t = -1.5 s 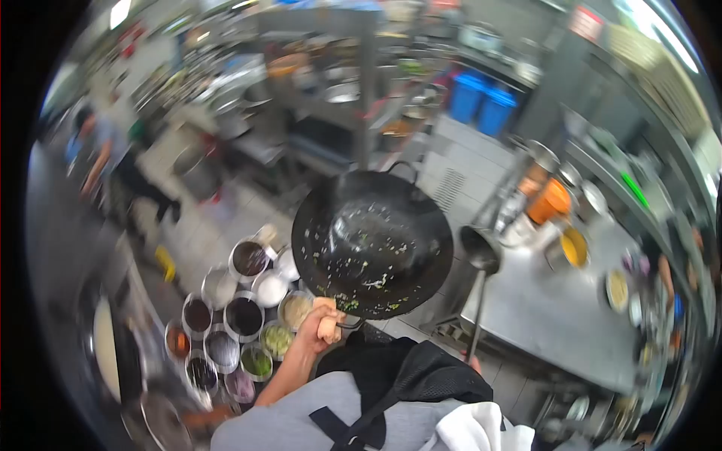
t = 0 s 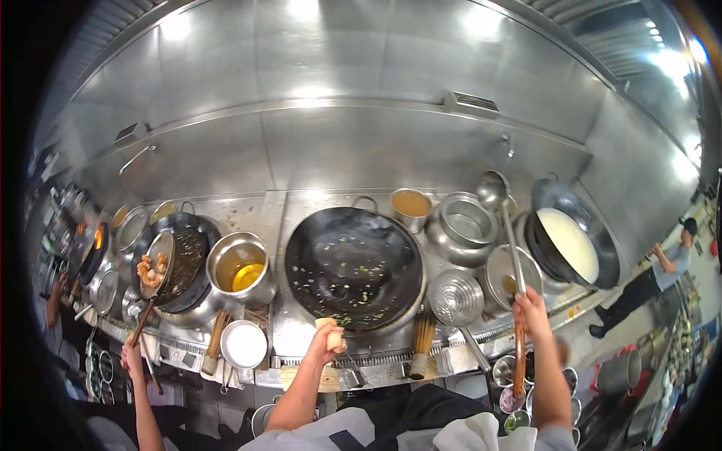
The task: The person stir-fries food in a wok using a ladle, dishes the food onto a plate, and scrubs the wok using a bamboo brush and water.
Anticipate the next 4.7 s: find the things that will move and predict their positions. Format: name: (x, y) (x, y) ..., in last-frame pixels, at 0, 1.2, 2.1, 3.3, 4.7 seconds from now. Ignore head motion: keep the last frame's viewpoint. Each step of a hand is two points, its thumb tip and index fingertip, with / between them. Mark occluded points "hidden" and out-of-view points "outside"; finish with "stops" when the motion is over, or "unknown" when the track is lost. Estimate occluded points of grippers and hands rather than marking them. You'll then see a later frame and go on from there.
black wok: (353, 268) (374, 265) (354, 267) (359, 269) (359, 269)
long metal ladle: (504, 220) (490, 230) (434, 294) (483, 232) (353, 309)
peach folded cloth: (329, 334) (327, 385) (358, 341) (354, 383) (328, 353)
left hand: (337, 324)/(338, 329) (342, 380)/(323, 369) (362, 345)/(355, 332) (360, 375)/(352, 373) (306, 336)/(338, 342)
right hand: (517, 294)/(516, 293) (506, 242)/(496, 242) (485, 358)/(468, 346) (505, 242)/(496, 242) (413, 357)/(427, 343)

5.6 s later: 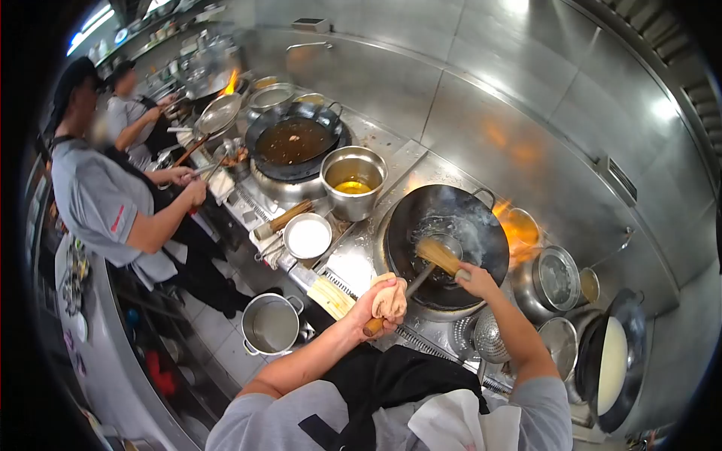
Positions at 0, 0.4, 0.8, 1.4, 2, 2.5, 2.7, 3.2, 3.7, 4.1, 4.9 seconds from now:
long metal ladle: (429, 271) (414, 280) (419, 275) (437, 277) (438, 264) (423, 263) (421, 265) (428, 267) (447, 266) (442, 272) (446, 259)
peach folded cloth: (389, 298) (381, 301) (384, 307) (386, 295) (385, 311) (372, 321) (372, 321) (371, 322) (386, 311) (371, 314) (360, 312)
bamboo wok brush: (442, 259) (456, 243) (468, 261) (490, 237) (492, 249) (476, 261) (460, 250) (477, 266) (473, 239) (491, 248) (526, 241)
left hand: (393, 274)/(399, 293) (378, 277)/(389, 297) (395, 291)/(394, 311) (392, 274)/(399, 295) (400, 307)/(393, 311) (378, 330)/(374, 304) (380, 331)/(375, 307) (383, 330)/(378, 313) (401, 308)/(399, 303) (377, 321)/(383, 304) (364, 326)/(371, 313)
right hand: (463, 271)/(469, 254) (464, 266)/(464, 249) (475, 280)/(478, 264) (492, 263)/(503, 246) (494, 275)/(508, 257) (480, 275)/(489, 259) (466, 275)/(473, 260) (480, 278)/(485, 267) (475, 272)/(485, 253) (493, 267)/(501, 253) (541, 259)/(539, 243)

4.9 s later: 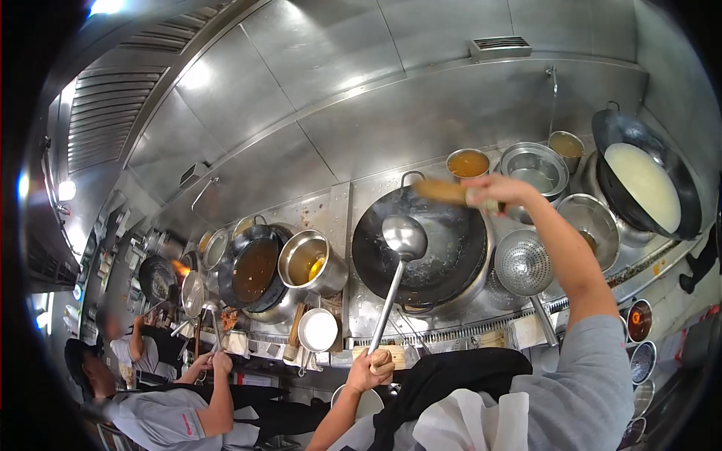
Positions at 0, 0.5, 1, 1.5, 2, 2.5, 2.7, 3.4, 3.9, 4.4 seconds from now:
long metal ladle: (397, 274) (383, 257) (478, 289) (532, 311) (529, 304) stops
peach folded cloth: (380, 361) (381, 364) (417, 351) (527, 374) (386, 358) (354, 432) (358, 416) (368, 407) (372, 417) (372, 419)
bamboo wok brush: (451, 193) (432, 185) (564, 314) (556, 402) (447, 271) (411, 285) (405, 250) (412, 266) (394, 264) (388, 244)
left hand: (393, 368)/(389, 355) (394, 368)/(388, 356) (427, 352)/(432, 340) (533, 367)/(537, 368) (387, 351)/(403, 343) (338, 426)/(352, 418) (343, 410)/(354, 404) (360, 397)/(364, 395) (361, 406)/(368, 405) (362, 408)/(368, 406)
right hand: (470, 198)/(462, 183) (448, 222)/(450, 186) (555, 345)/(574, 324) (534, 431)/(561, 415) (478, 295)/(478, 267) (428, 282)/(416, 268) (414, 254)/(416, 243) (428, 271)/(426, 257) (410, 272)/(407, 259) (398, 249)/(400, 238)

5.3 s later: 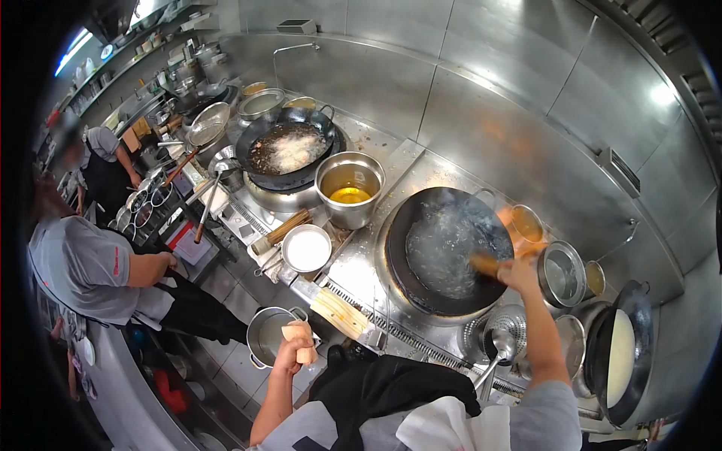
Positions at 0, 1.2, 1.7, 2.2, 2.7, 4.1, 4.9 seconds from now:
black wok: (449, 250) (449, 250) (450, 256) (440, 265) (464, 287) (486, 309) (427, 250)
peach folded cloth: (301, 341) (360, 325) (409, 303) (384, 315) (392, 332) (386, 331) (407, 301)
bamboo wok brush: (490, 266) (500, 333) (441, 376) (457, 371) (445, 340) (493, 313) (454, 355)
left hand: (308, 340)/(305, 326) (366, 319)/(371, 317) (420, 295)/(420, 293) (396, 304)/(398, 310) (405, 326)/(406, 326) (397, 330)/(395, 315) (418, 293)/(420, 300)
right hand: (503, 269)/(506, 259) (496, 353)/(504, 344) (439, 398)/(438, 390) (450, 412)/(461, 398) (458, 403)/(468, 377) (487, 350)/(506, 339) (424, 383)/(445, 372)

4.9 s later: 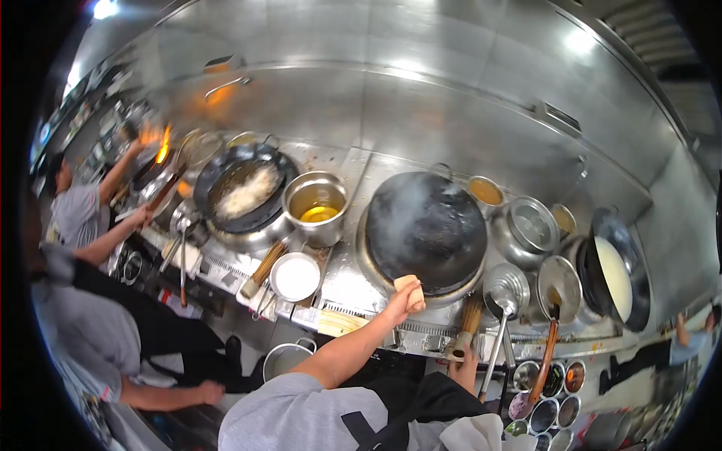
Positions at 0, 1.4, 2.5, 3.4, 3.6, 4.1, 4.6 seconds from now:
long metal ladle: (499, 336) hidden hidden (538, 268) (548, 245) (547, 191) (555, 215)
peach folded cloth: (410, 291) outside hidden hidden hidden hidden hidden
left hand: (417, 280)/(421, 286) outside unknown
right hand: (453, 358)/(467, 341) (343, 450)/(334, 447) (393, 403)/(391, 396) (516, 325)/(514, 326) (535, 279)/(534, 282) (551, 195)/(554, 199) (546, 249)/(546, 253)

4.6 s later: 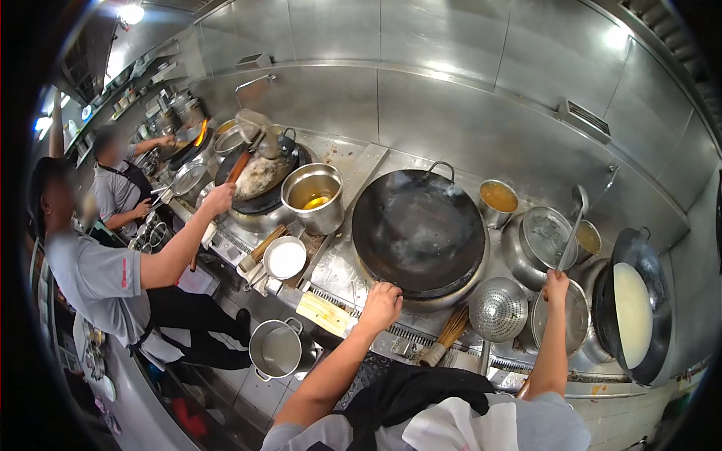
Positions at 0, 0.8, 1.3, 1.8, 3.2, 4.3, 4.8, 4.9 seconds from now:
long metal ladle: (573, 228) (557, 173) (506, 298) (493, 350) (485, 333) hidden hidden hidden
left hand: (401, 295)/(399, 290) (383, 303)/(382, 293) (311, 427)/(310, 424) (274, 408)/(274, 407) (301, 436)/(297, 430) outside outside outside
right hand: (550, 266)/(550, 271) (548, 208)/(548, 212) (465, 357)/(466, 366) (441, 405)/(447, 402) (442, 385)/(440, 394) (256, 448)/(257, 443) outside outside

